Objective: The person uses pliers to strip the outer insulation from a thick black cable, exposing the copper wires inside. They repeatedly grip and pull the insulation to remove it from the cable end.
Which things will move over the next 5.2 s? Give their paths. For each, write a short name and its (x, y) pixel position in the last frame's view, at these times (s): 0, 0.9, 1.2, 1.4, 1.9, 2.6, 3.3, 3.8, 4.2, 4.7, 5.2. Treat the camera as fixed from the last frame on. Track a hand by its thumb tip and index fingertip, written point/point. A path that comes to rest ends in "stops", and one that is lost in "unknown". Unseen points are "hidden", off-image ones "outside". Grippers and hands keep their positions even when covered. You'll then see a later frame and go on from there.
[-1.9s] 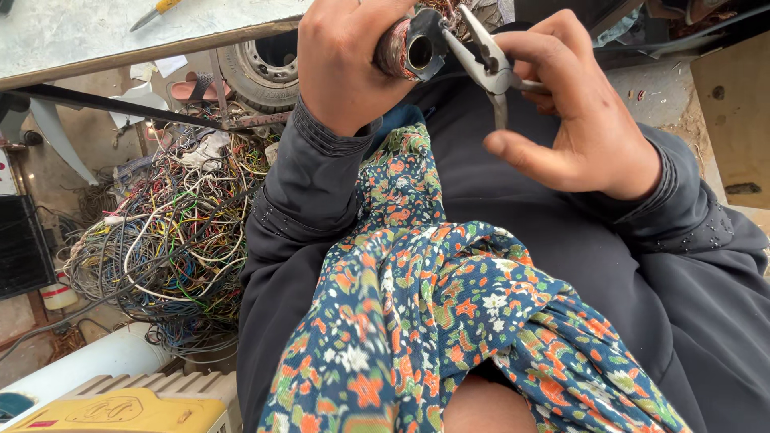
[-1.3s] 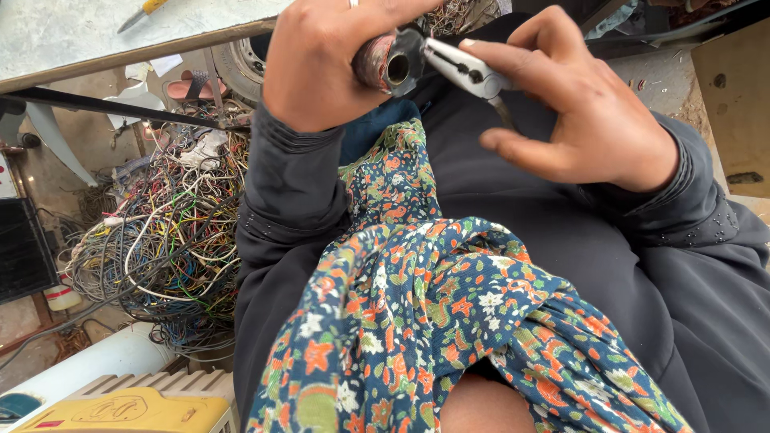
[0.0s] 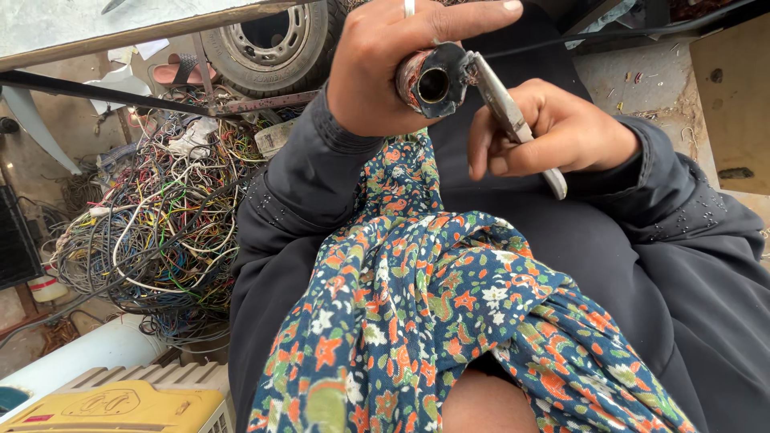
thick black cable piece with copper wires: (432, 82) (421, 41) (403, 56) (389, 47) (387, 21) (400, 24) (416, 54) (418, 54) (435, 74) (440, 89) (435, 92)
metal pliers: (509, 114) (501, 65) (476, 52) (467, 40) (504, 51) (482, 75) (485, 78) (480, 83) (492, 98) (495, 116) (481, 116)
left hand: (466, 74)/(500, 17) (485, 81)/(483, 18) (485, 65)/(478, 26) (476, 48)/(467, 10) (468, 33)/outside (422, 22)/outside (415, 62)/(403, 15) (399, 50)/outside (418, 67)/(425, 36) (407, 77)/(442, 47) (425, 91)/(425, 58)
right hand: (503, 171)/(484, 171) (516, 117)/(486, 63) (492, 77)/(506, 35) (491, 59)/(502, 55) (510, 111)/(530, 64) (488, 122)/(522, 81) (486, 153)/(526, 78) (471, 145)/(522, 80) (474, 152)/(530, 79) (470, 148)/(507, 83) (459, 140)/(468, 108)

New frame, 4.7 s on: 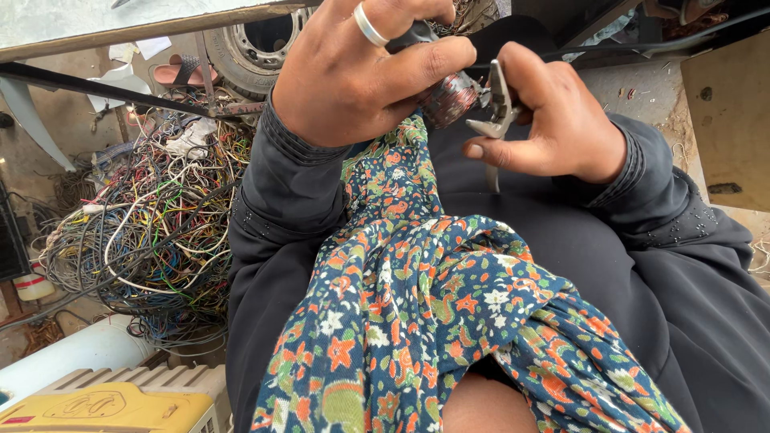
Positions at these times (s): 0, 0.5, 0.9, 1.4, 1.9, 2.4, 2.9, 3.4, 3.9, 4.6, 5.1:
thick black cable piece with copper wires: (446, 94) (440, 98) (440, 83) (447, 46) (411, 45) (409, 80) (419, 89) (438, 24) (422, 27) (382, 17) (434, 15)
metal pliers: (497, 123) (484, 122) (494, 92) (468, 106) (489, 117) (468, 122) (470, 126) (540, 38) (487, 48) outside (572, 6)
left hand: (415, 81)/(450, 53) (430, 96)/(432, 64) (441, 89)/(436, 59) (456, 59)/(469, 8) (438, 35)/outside (416, 71)/(422, 38) (428, 84)/(438, 46) (455, 75)/outside (479, 65)/(472, 36) (390, 40)/(432, 22) (426, 37)/outside
right hand: (472, 153)/(509, 91) (461, 145)/(471, 114) (478, 103)/(497, 91) (501, 138)/(508, 83) (491, 160)/(521, 95) (486, 157)/(477, 105) (469, 166)/(469, 103) (557, 69)/(538, 58) (498, 85)/(485, 82) (572, 38)/(549, 47) (549, 55)/(547, 39)

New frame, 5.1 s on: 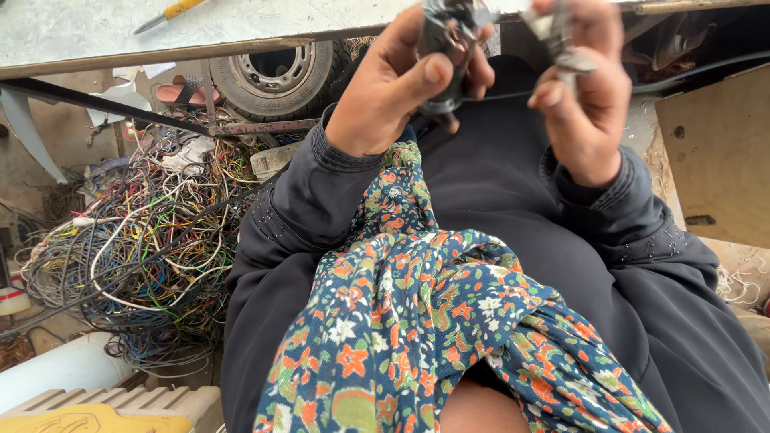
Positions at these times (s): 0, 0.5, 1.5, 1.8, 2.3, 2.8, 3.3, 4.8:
thick black cable piece with copper wires: (445, 51) (455, 58) (431, 53) (440, 61) (457, 76) (466, 88) (456, 77) (418, 51)
metal pliers: (563, 51) (535, 52) (518, 65) (515, 78) (530, 68) (533, 64) (514, 77) (483, 91)
left hand: (438, 68)/(470, 35) (438, 59)/(478, 53) (421, 67)/(456, 37) (438, 82)/(472, 62) (444, 70)/(479, 84) (453, 70)/(493, 94) (486, 127)/(482, 83) (449, 100)/(438, 69)
right hand: (543, 90)/(541, 77) (519, 80)/(522, 83) (488, 132)/(519, 84) (498, 114)/(530, 94) (527, 100)/(564, 44) (552, 83)/(559, 17) (518, 90)/(514, 69) (477, 150)/(466, 76)

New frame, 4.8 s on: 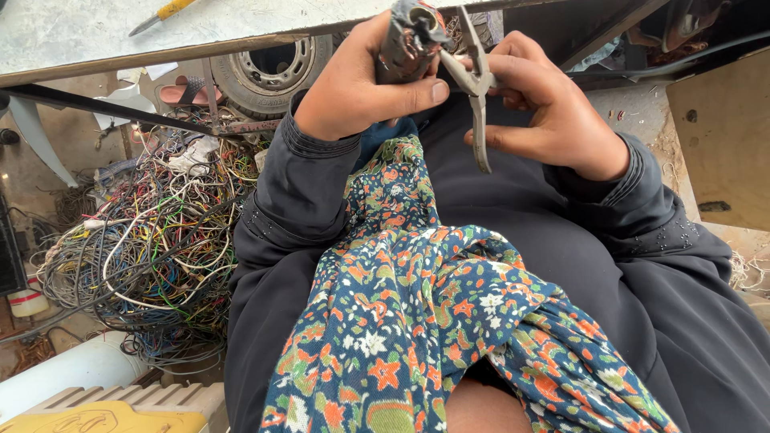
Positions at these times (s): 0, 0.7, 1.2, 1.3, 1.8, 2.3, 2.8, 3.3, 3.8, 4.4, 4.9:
thick black cable piece with copper wires: (408, 46) (410, 61) (421, 51) (421, 51) (417, 41) (411, 40) (403, 38) (422, 57) (431, 60) (390, 36) (389, 27)
metal pliers: (476, 83) (477, 88) (493, 64) (492, 58) (477, 68) (457, 77) (472, 71) (466, 85) (474, 85) (470, 103) (462, 41)
left hand: (441, 94)/(430, 63) (435, 104)/(432, 54) (463, 93)/(447, 32) (457, 94)/(444, 32) (430, 57)/(422, 10) (424, 38)/(412, 12) (436, 58)/(422, 30) (450, 98)/(451, 70) (453, 104)/(456, 77) (430, 53)/(446, 23) (445, 35)/(438, 24)
right hand: (473, 143)/(458, 69) (465, 145)/(460, 54) (478, 84)/(508, 30) (483, 78)/(508, 31) (464, 80)/(481, 76) (450, 115)/(449, 126) (484, 116)/(464, 71) (473, 131)/(463, 77) (454, 129)/(492, 68) (474, 142)/(482, 73) (477, 77)/(479, 60)

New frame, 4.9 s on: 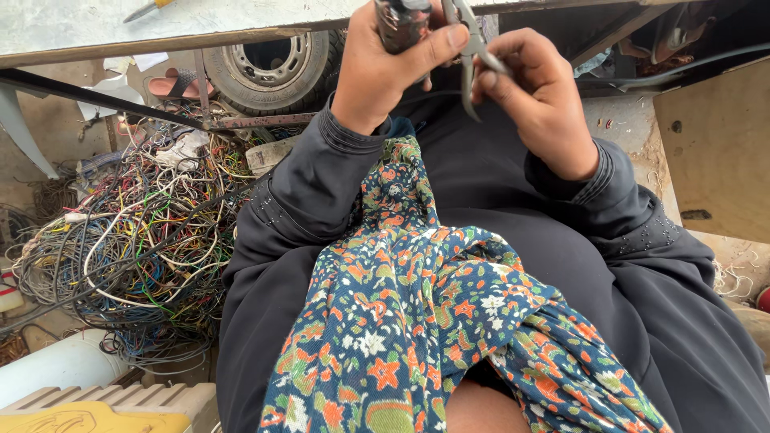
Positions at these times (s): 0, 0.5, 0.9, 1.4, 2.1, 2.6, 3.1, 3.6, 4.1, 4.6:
thick black cable piece with copper wires: (402, 25) (420, 34) (429, 40) (437, 52) (443, 70) (448, 72) (454, 81) (460, 75) (457, 62) (448, 45)
metal pliers: (472, 43) (482, 53) (488, 46) (504, 66) (498, 90) (497, 90) (500, 81) (506, 54) (495, 51) (484, 37)
left hand: (458, 36)/(451, 24) (450, 49)/(454, 33) (463, 52)/(463, 38) (459, 71)/(473, 52) (478, 109)/(488, 76) (487, 111)/(490, 72) (494, 121)/(496, 81) (503, 105)/(502, 71) (490, 92)/(486, 40) (450, 57)/(452, 11)
right hand: (485, 80)/(487, 62) (503, 75)/(498, 66) (514, 51)/(510, 30) (501, 95)/(532, 74) (484, 137)/(522, 88) (492, 168)/(526, 87) (488, 112)/(537, 69) (510, 64)/(537, 53) (493, 69)/(507, 55) (485, 61)/(486, 60)

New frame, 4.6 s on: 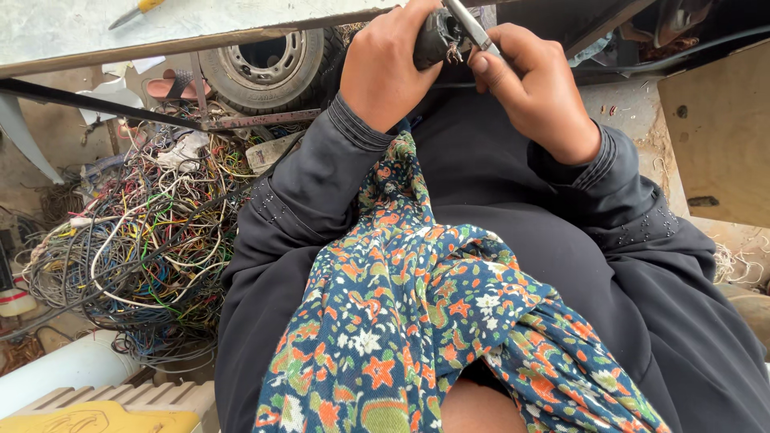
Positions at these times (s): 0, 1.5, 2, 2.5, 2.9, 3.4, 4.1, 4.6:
thick black cable piece with copper wires: (438, 41) hidden (401, 30) (408, 28) (424, 68) (416, 102) (431, 114) (438, 115)
metal pliers: (474, 31) (448, 140) (516, 64) (496, 50) (470, 94) (448, 125) (460, 135) (470, 125)
right hand: (475, 56)/(477, 55) (469, 161)/(479, 196) (514, 95)/(488, 24) (467, 125)/(472, 46) (457, 146)/(462, 89) (452, 166)/(442, 119) (461, 139)/(456, 100) (466, 130)/(463, 92)

